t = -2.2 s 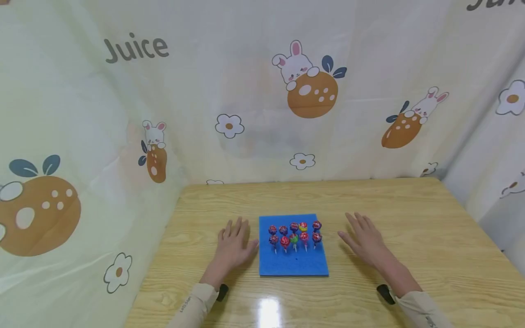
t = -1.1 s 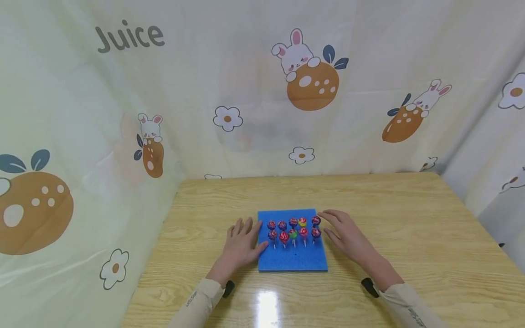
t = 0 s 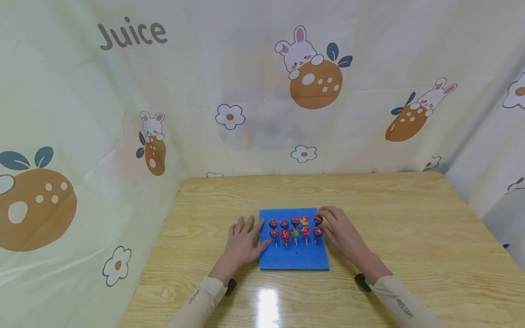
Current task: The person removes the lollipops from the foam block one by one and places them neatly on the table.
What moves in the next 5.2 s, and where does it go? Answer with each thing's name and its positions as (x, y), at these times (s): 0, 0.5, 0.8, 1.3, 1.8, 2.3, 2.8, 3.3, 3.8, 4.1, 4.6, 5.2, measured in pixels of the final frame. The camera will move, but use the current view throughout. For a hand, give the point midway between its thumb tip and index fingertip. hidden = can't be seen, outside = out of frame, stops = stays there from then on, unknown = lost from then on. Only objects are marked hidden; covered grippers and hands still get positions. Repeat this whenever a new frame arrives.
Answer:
purple lollipop: (318, 220) (319, 218) (321, 215) (330, 226) (331, 232) stops
right hand: (325, 219) (326, 216) (329, 212) (337, 222) (337, 229) (337, 230) (336, 228) (335, 223) (333, 220) (332, 222) (326, 227) (325, 231)

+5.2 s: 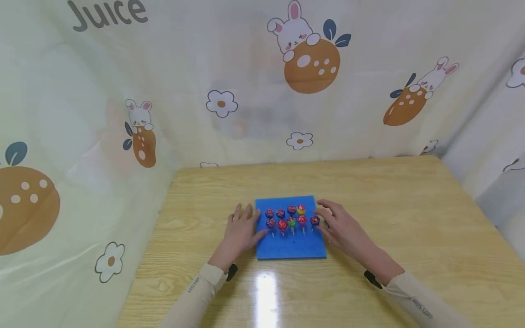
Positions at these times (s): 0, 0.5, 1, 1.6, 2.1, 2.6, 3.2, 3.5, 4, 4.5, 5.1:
purple lollipop: (315, 221) (314, 221) (313, 221) (314, 214) (313, 218) (312, 220) (324, 219) (333, 216) (340, 219) stops
right hand: (323, 219) (321, 220) (320, 219) (321, 213) (320, 216) (318, 217) (330, 215) (338, 213) (346, 216) stops

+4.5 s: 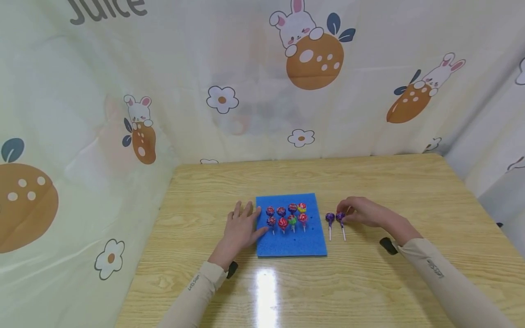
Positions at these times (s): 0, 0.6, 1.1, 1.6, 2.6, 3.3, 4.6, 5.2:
right hand: (345, 215) (344, 214) (342, 212) (341, 209) (326, 203) (312, 207) (308, 206) (311, 201)

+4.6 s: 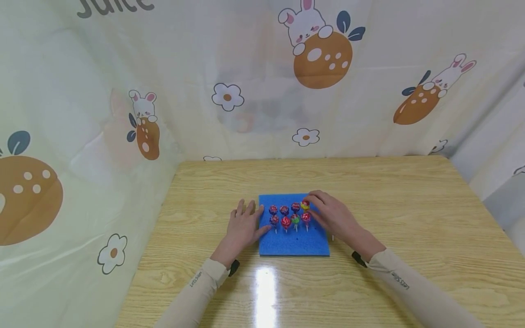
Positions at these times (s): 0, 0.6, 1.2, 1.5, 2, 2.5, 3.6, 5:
yellow lollipop: (305, 206) (307, 201) (314, 213) (314, 213) (320, 213) (329, 214) (349, 211) (352, 216)
right hand: (312, 206) (315, 201) (320, 210) (321, 210) (327, 210) (336, 210) (355, 208) (359, 214)

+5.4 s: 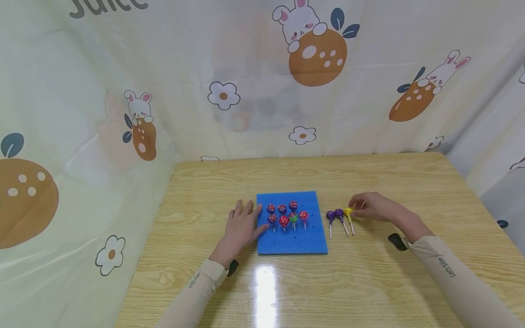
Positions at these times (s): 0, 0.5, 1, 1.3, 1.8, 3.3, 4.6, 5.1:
right hand: (355, 210) (355, 209) (352, 206) (350, 204) (340, 204) (310, 216) (313, 214) (315, 214)

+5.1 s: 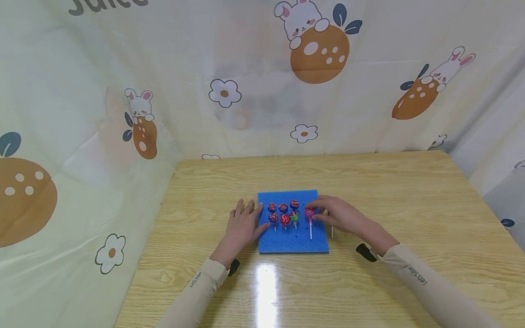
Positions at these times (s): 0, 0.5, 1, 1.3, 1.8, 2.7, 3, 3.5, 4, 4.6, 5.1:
pink lollipop: (309, 215) (321, 215) (339, 212) (347, 211) (358, 210) (360, 212) (360, 212) (361, 210) (362, 216) stops
right hand: (316, 213) (328, 211) (344, 209) (352, 209) (361, 208) (364, 210) (363, 209) (364, 206) (359, 204) (350, 202) (339, 202)

